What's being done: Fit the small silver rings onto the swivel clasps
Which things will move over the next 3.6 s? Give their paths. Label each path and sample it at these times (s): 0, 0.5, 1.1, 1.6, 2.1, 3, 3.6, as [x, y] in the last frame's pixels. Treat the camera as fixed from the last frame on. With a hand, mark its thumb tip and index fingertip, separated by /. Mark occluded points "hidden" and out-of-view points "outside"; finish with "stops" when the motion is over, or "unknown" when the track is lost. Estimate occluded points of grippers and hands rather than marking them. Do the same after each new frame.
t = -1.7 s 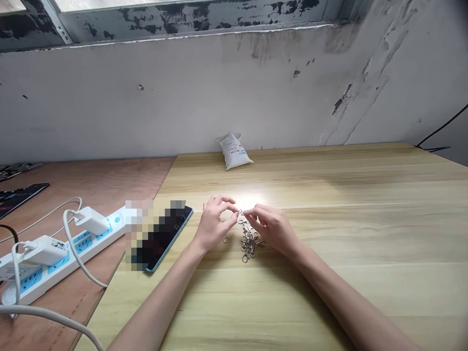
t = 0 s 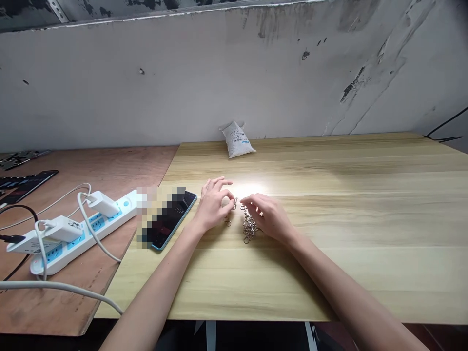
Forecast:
pile of silver swivel clasps: [249, 225] [249, 225] [247, 211] [246, 202] [239, 201] hidden hidden
bunch of small silver rings: [227, 221] [227, 221] [231, 211] [233, 204] [231, 203] [218, 212] hidden
left hand: [234, 201]/[234, 204] [226, 204]/[226, 207] [235, 219]/[238, 201] [236, 205]/[240, 197] [233, 203]/[235, 203] [228, 196]/[235, 194] [232, 196]/[234, 196]
right hand: [248, 205]/[239, 204] [251, 198]/[248, 193] [239, 242]/[234, 215] [245, 206]/[240, 197] [240, 200]/[242, 203] [239, 202]/[240, 207] [245, 203]/[246, 208]

